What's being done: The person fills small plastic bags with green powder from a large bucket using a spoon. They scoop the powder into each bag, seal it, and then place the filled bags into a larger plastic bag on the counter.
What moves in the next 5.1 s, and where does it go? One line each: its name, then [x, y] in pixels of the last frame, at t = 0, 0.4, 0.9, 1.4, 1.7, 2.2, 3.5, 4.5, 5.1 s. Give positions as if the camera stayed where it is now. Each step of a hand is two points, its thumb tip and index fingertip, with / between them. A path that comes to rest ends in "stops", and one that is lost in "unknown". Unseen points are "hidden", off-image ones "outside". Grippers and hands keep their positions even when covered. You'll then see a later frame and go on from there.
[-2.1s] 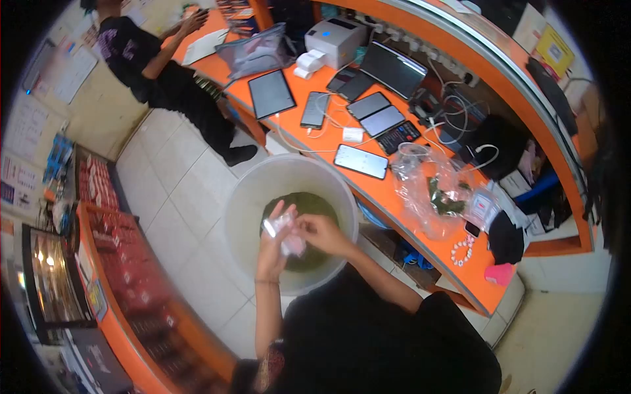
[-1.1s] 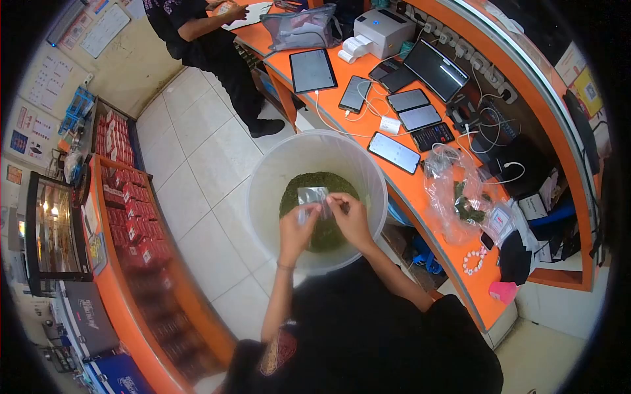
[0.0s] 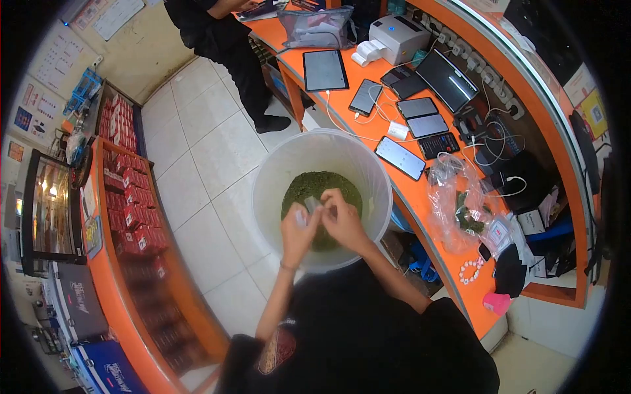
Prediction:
long metal spoon: [341, 207] [338, 206] [319, 176] [302, 198] [316, 184] [337, 183] hidden hidden hidden
stack of small empty plastic bags: [301, 219] [303, 220] [266, 224] [259, 223] [251, 224] [290, 199] [291, 219] [295, 217] [372, 192]
small clear zip bag: [314, 205] [313, 213] [276, 212] [270, 208] [255, 211] [299, 190] [308, 207] [315, 213] hidden
left hand: [312, 213]/[308, 212] [326, 221]/[309, 192] [291, 217]/[268, 197] [284, 213]/[251, 194] [273, 210]/[240, 195] [310, 197]/[280, 167] [310, 209]/[305, 194] [308, 205]/[304, 204] [396, 182]/[391, 154]
right hand: [321, 208]/[326, 196] [323, 206]/[327, 194] [319, 162]/[322, 166] [302, 184]/[299, 188] [351, 170]/[342, 174] [370, 189]/[363, 184] [317, 208]/[313, 197] [323, 214]/[325, 212] [340, 216]/[344, 213]

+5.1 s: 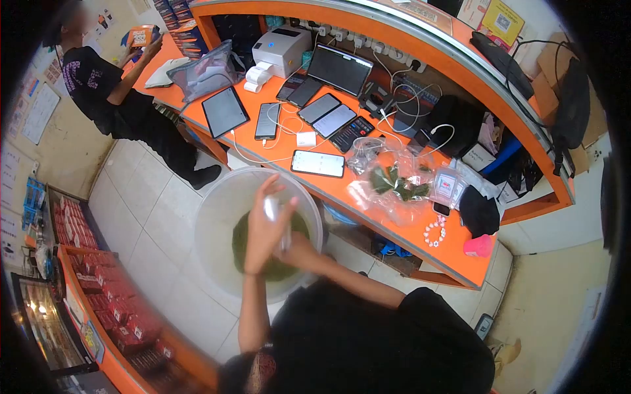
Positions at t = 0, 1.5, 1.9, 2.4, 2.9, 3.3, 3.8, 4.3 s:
long metal spoon: hidden [278, 235] [267, 241] [259, 228] [253, 219] [249, 213] [240, 259] [263, 227]
stack of small empty plastic bags: [275, 217] [245, 257] [242, 260] [235, 259] [243, 264] [216, 275] [206, 279] [202, 272]
small clear zip bag: hidden [258, 232] [250, 236] [246, 232] [246, 252] [215, 259] [204, 266] [200, 258]
left hand: [293, 198]/[279, 174] [264, 249]/[252, 236] [251, 247]/[252, 247] [239, 245]/[235, 246] [259, 256]/[240, 239] [225, 258]/[203, 251] [213, 261]/[187, 258] [212, 256]/[186, 251]
right hand: [270, 245]/[275, 240] [257, 240]/[263, 242] [250, 245]/[260, 248] [248, 243]/[250, 231] [245, 242]/[249, 234] [243, 211]/[254, 213] [234, 244]/[242, 253] [279, 196]/[273, 209]

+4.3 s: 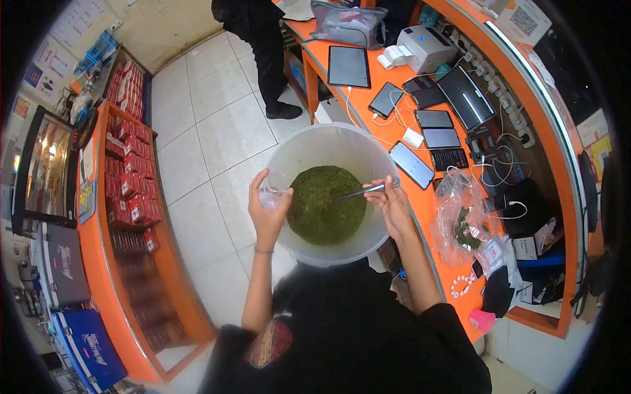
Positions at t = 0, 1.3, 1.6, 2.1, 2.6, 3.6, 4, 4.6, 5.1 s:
long metal spoon: [355, 192] [349, 178] [347, 197] [345, 195] [347, 196] [352, 203] [353, 206] [360, 203] [361, 207]
stack of small empty plastic bags: [268, 199] [307, 209] [293, 208] [292, 204] [303, 206] [334, 202] [321, 207] [301, 194] [320, 209]
small clear zip bag: [275, 184] [322, 200] [320, 203] [320, 203] [326, 203] hidden hidden hidden hidden
left hand: [290, 190]/[264, 169] [324, 215]/[312, 172] [311, 199]/[311, 195] [308, 191]/[308, 190] [319, 195]/[317, 193] [349, 191]/[343, 168] [331, 209]/[328, 173] [308, 183]/[304, 180] [338, 200]/[336, 204]
right hand: [389, 175]/[373, 182] [339, 209]/[327, 199] [332, 199]/[333, 190] [336, 197]/[336, 198] [337, 203]/[339, 200] [348, 207]/[353, 204] [338, 202]/[340, 200] [351, 193]/[351, 196] [343, 198]/[345, 208]

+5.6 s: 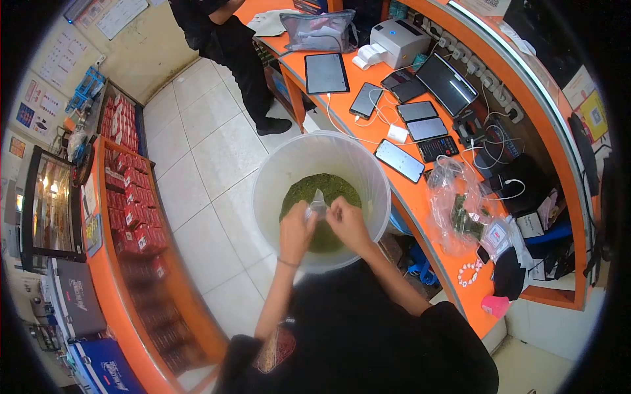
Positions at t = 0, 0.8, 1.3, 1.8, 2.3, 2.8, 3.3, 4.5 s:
long metal spoon: [336, 205] [323, 199] [310, 204] [300, 209] [342, 181] [325, 189] [350, 188] [340, 200]
stack of small empty plastic bags: [308, 215] [295, 219] [255, 219] [252, 221] [269, 210] [296, 198] [299, 211] [296, 213]
small clear zip bag: [317, 203] [305, 206] [261, 205] [255, 205] [274, 196] [305, 188] [311, 205] [317, 203]
left hand: [314, 209]/[308, 208] [314, 216]/[297, 189] [271, 206]/[251, 193] [267, 204]/[241, 193] [284, 194]/[262, 179] [316, 196]/[288, 165] [321, 214]/[296, 176] [311, 198]/[311, 198]
right hand: [327, 210]/[334, 208] [312, 204]/[312, 191] [304, 169]/[306, 168] [303, 193]/[302, 200] [373, 169]/[365, 171] [342, 226]/[340, 218] [336, 206]/[323, 196] [325, 199]/[326, 197]

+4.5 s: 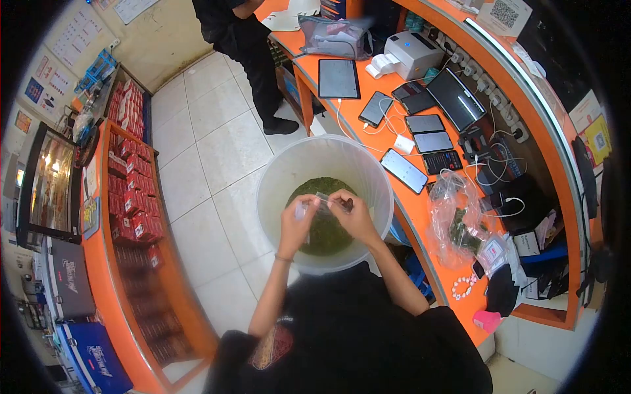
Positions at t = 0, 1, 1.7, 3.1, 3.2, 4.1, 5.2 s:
long metal spoon: [345, 204] hidden [343, 210] hidden hidden hidden [336, 193]
stack of small empty plastic bags: [301, 213] [391, 196] [309, 213] [305, 213] [303, 212] [267, 217] [291, 203]
small clear zip bag: hidden hidden hidden [313, 194] [309, 195] [274, 202] [302, 196]
left hand: [317, 199]/[316, 200] [416, 197]/[410, 172] [321, 202]/[312, 182] [316, 205]/[313, 207] [316, 206]/[312, 205] [283, 205]/[260, 186] [310, 201]/[283, 168]
right hand: [330, 201]/[331, 200] [343, 214]/[345, 207] [323, 208]/[323, 205] [325, 209]/[333, 203] [323, 209]/[332, 202] [300, 181]/[299, 181] [364, 197]/[361, 194]

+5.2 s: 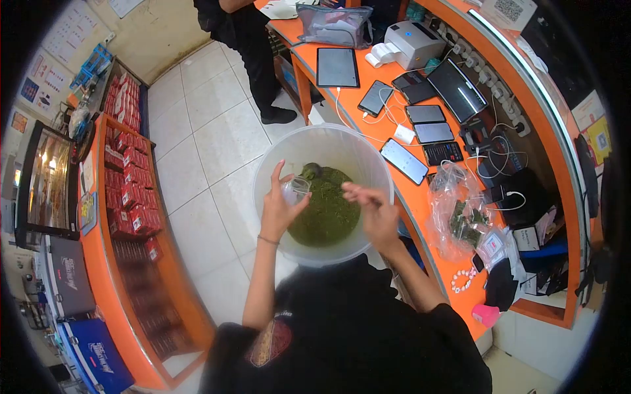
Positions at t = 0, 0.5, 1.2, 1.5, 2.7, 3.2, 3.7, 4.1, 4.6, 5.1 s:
long metal spoon: [335, 184] [345, 187] [353, 189] [324, 196] [350, 194] [335, 192] [338, 196] [340, 199] [342, 202] [359, 194]
stack of small empty plastic bags: [289, 194] [289, 195] [281, 196] [273, 200] [292, 198] [300, 203] [264, 190] [351, 187] [312, 203] [282, 194]
small clear zip bag: [300, 186] [302, 187] [314, 224] [313, 232] [322, 190] [324, 199] [293, 180] hidden hidden hidden
left hand: [308, 192]/[280, 158] [308, 194]/[279, 160] [293, 192]/[287, 175] [283, 191]/[277, 185] [311, 183]/[311, 183] [318, 192]/[316, 190] [279, 176]/[277, 175] [373, 187]/[363, 157] [320, 194]/[314, 173] [289, 186]/[285, 177]
right hand: [365, 188]/[362, 186] [345, 231]/[334, 221] [328, 202]/[319, 201] [308, 220]/[309, 219] [335, 191]/[335, 193] [328, 196]/[331, 194] [346, 204]/[348, 202] [341, 204]/[345, 201] [326, 201]/[330, 199] [350, 183]/[350, 185]

